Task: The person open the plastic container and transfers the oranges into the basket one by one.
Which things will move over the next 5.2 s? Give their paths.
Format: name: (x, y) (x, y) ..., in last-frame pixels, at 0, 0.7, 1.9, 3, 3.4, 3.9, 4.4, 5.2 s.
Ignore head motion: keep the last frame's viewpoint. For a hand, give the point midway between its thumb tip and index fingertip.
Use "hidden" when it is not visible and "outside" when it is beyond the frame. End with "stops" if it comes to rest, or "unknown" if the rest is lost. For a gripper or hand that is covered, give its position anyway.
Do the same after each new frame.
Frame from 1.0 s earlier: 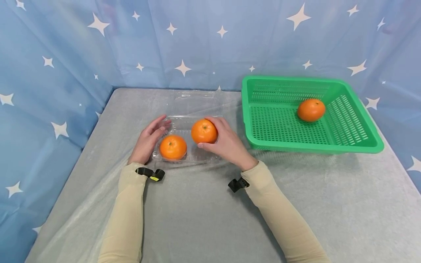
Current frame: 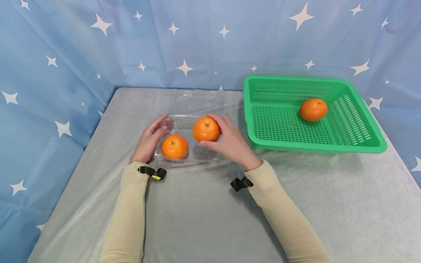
orange: (207, 130) (208, 128) (220, 120) (237, 112) (245, 110) (253, 110) (265, 106) (278, 100)
right hand: (208, 129) (210, 128) (223, 119) (240, 110) (249, 108) (258, 108) (268, 102) (280, 98)

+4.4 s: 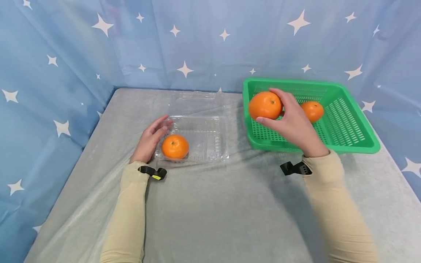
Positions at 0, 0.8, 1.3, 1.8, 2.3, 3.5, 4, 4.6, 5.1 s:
orange: (265, 107) (278, 102) (284, 97) (288, 96) (291, 97) (292, 101) (291, 100) (293, 97) (290, 101)
right hand: (269, 103) (280, 99) (287, 94) (291, 93) (294, 95) (297, 100) (297, 98) (299, 95) (294, 99)

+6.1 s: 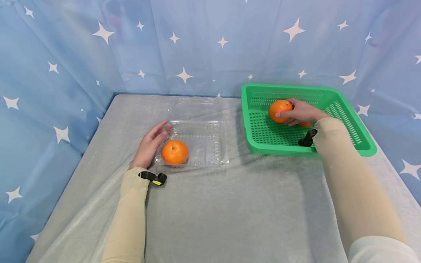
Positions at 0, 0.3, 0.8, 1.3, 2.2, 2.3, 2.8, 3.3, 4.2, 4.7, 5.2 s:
right hand: (286, 109) (285, 110) (284, 113) (284, 114) (285, 114) (284, 114) (288, 110) (293, 111) (293, 110) (285, 110) (271, 109)

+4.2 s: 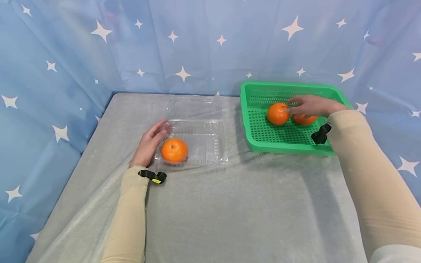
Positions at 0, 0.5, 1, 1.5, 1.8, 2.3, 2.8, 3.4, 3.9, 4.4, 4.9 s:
right hand: (292, 108) (284, 108) (270, 107) (256, 109) (250, 113) (237, 122) (226, 125) (217, 130) (207, 134) (199, 131) (196, 130)

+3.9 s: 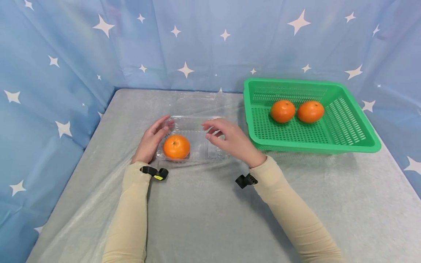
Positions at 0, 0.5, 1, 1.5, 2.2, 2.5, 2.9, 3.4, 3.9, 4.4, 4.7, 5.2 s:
right hand: (209, 131) (201, 129) (198, 127) (195, 131) (188, 139) (188, 141) (185, 144) stops

